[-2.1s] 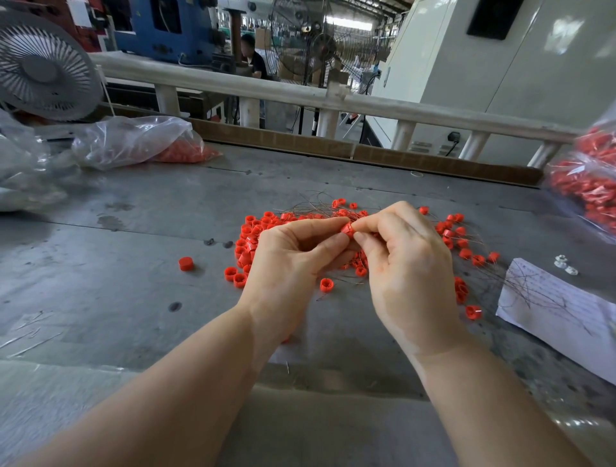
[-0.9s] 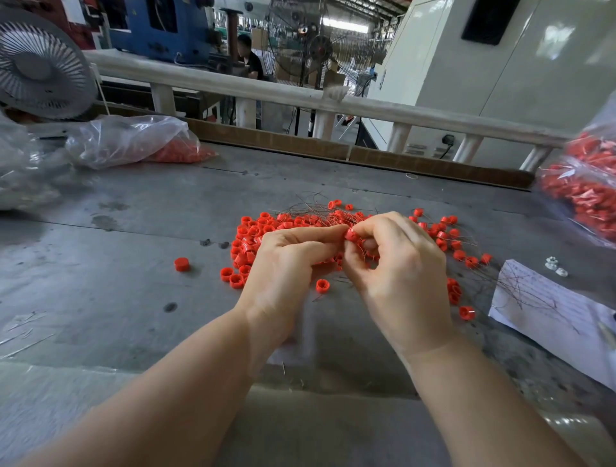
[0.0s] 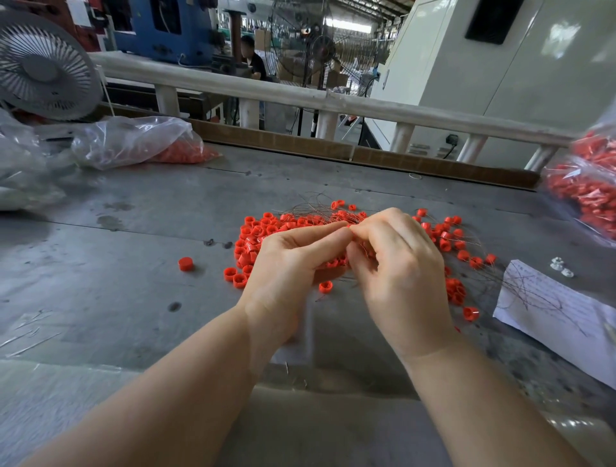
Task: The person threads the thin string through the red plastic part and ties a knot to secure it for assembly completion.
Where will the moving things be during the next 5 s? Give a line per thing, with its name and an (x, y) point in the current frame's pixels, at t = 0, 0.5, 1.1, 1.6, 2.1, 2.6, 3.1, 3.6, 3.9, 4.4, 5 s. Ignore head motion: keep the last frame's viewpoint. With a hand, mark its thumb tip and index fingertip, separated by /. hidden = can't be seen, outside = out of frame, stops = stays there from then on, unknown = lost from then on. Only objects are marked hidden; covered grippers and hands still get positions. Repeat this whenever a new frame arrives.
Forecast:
left hand: (356, 237)/(362, 227) (339, 233)/(352, 225) (353, 235)/(364, 224) (356, 234)/(364, 225) (349, 233)/(360, 223) (355, 238)/(369, 226) (358, 234)/(369, 225) (346, 232)/(361, 223) (344, 227)/(362, 224) (354, 230)/(365, 222) (361, 243)/(362, 230)
right hand: (359, 235)/(358, 237) (352, 230)/(344, 229) (344, 232)/(335, 223) (350, 228)/(337, 225) (343, 223)/(332, 229) (354, 228)/(340, 238) (356, 227)/(340, 230) (362, 214)/(329, 228) (334, 230)/(331, 219) (345, 223)/(331, 226) (358, 230)/(339, 234)

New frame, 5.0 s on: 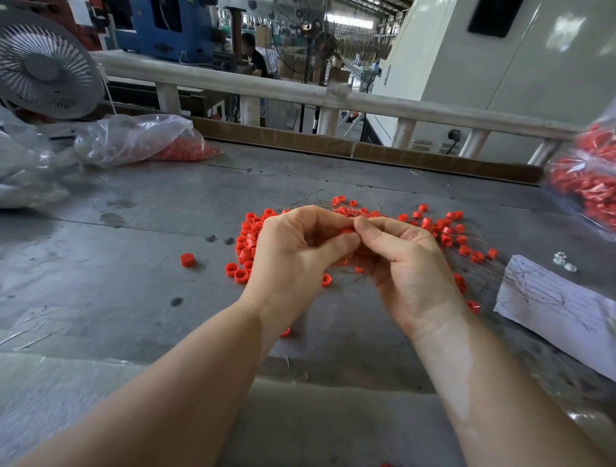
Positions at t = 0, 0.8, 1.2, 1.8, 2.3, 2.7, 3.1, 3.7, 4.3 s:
small red plastic cap: (347, 232) (335, 221) (337, 230) (339, 233) (344, 238) (347, 240) (359, 217) (361, 224) (356, 231)
thin string: hidden (361, 215) (356, 237) (355, 238) hidden hidden hidden hidden hidden
left hand: (361, 238)/(361, 224) (331, 207)/(351, 222) (339, 216)/(346, 241) (341, 221)/(346, 244) (345, 225)/(343, 249) (347, 225)/(347, 250) (353, 234)/(362, 217) (357, 230)/(358, 223) (355, 230)/(359, 223)
right hand: (357, 224)/(338, 229) (380, 206)/(383, 189) (347, 234)/(339, 214) (328, 244)/(332, 219) (335, 243)/(339, 232) (338, 243)/(346, 239) (349, 219)/(353, 216) (358, 234)/(358, 223) (348, 233)/(353, 232)

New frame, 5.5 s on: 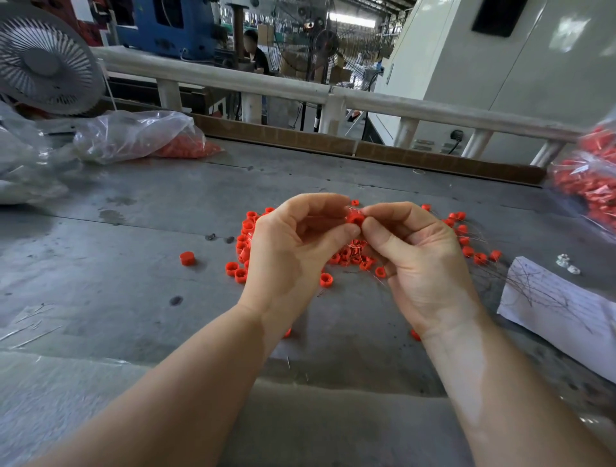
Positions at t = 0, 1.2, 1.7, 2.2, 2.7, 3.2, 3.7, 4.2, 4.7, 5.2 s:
small red plastic cap: (355, 218) (358, 225) (365, 217) (364, 220) (365, 218) (377, 222) (378, 225) (367, 225) (363, 223) (368, 219)
thin string: hidden hidden hidden hidden hidden (362, 283) (362, 283) (359, 284) (368, 261) (369, 256)
left hand: (359, 230)/(356, 202) (361, 232)/(358, 215) (377, 233)/(365, 202) (373, 230)/(368, 212) (376, 229)/(369, 213) (382, 234)/(376, 220) (383, 237)/(378, 223) (376, 239)/(368, 222) (371, 233)/(369, 216) (372, 235)/(370, 204)
right hand: (366, 227)/(365, 214) (365, 229)/(354, 216) (375, 223)/(366, 211) (379, 228)/(368, 216) (379, 224)/(368, 214) (393, 218)/(378, 213) (392, 219)/(380, 214) (373, 219)/(373, 218) (369, 227)/(369, 218) (385, 233)/(380, 212)

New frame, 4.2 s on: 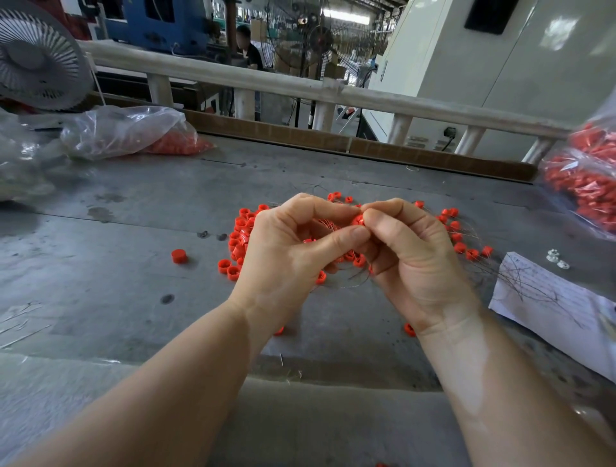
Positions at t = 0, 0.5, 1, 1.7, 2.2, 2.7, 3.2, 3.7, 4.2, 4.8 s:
thin string: (352, 279) (362, 256) (362, 251) (350, 268) (351, 269) (352, 264) (356, 266) (354, 272) (355, 269) (361, 259)
left hand: (369, 234)/(361, 218) (364, 228)/(363, 211) (365, 230)/(363, 199) (365, 227)/(363, 205) (364, 222)/(365, 203) (359, 227)/(358, 217) (361, 227)/(361, 207) (365, 225)/(362, 211) (369, 229)/(365, 211) (359, 221)/(359, 213)
right hand: (366, 215)/(366, 213) (362, 222)/(362, 213) (378, 228)/(373, 207) (367, 224)/(365, 206) (369, 228)/(364, 208) (355, 226)/(348, 216) (360, 217)/(354, 210) (365, 212)/(354, 208) (367, 217)/(366, 211) (363, 220)/(353, 211)

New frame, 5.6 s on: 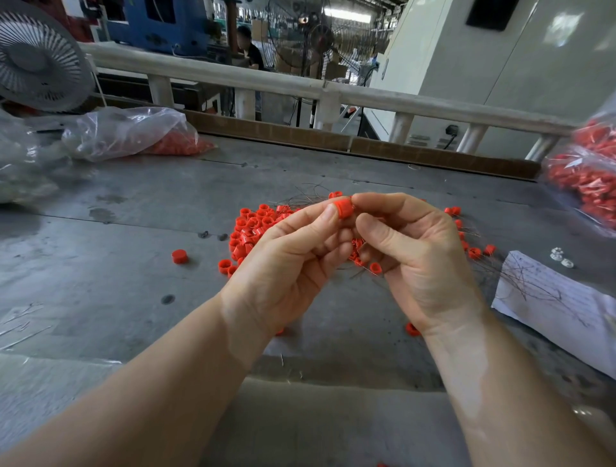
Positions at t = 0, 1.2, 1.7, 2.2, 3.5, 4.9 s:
small red plastic cap: (342, 207) (359, 216) (352, 221) (350, 222) (339, 221) (358, 220)
thin string: (360, 266) (349, 276) (343, 280) hidden (350, 226) (357, 271)
left hand: (338, 213)/(359, 204) (360, 232)/(363, 225) (366, 230)/(363, 223) (368, 228)/(364, 210) (354, 230)/(353, 206) (363, 234)/(352, 221)
right hand: (358, 223)/(350, 204) (360, 211)/(349, 233) (360, 198)/(341, 240) (355, 203)/(342, 239) (357, 213)/(330, 214) (367, 219)/(360, 216)

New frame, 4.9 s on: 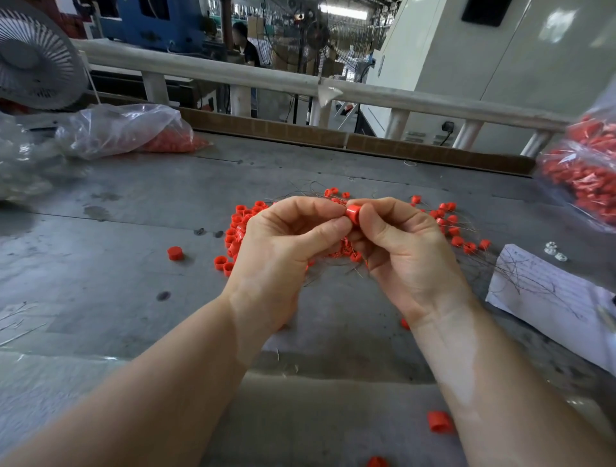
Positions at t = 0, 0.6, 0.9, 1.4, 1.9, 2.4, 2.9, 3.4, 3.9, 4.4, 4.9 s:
small red plastic cap: (353, 214) (354, 211) (343, 212) (337, 215) (337, 214) (344, 221) (344, 224) (345, 215) (343, 216) (341, 207) (343, 207)
thin string: (352, 265) (347, 269) (350, 264) (354, 257) (353, 253) (371, 228) (373, 223) (383, 224) (470, 218) (381, 228) (395, 236)
left hand: (358, 228)/(347, 215) (359, 229)/(349, 222) (339, 216)/(341, 211) (330, 213)/(339, 220) (331, 202)/(344, 218) (339, 228)/(347, 234) (339, 235)/(350, 231) (345, 224)/(351, 219) (345, 225)/(348, 223) (352, 216)/(354, 206) (352, 222)/(350, 199)
right hand: (362, 213)/(355, 210) (364, 212)/(354, 211) (354, 212)/(337, 211) (347, 222)/(338, 200) (335, 224)/(333, 198) (328, 228)/(332, 221) (329, 228)/(338, 229) (349, 214)/(347, 222) (347, 213)/(347, 221) (342, 217)/(338, 202) (341, 221)/(343, 196)

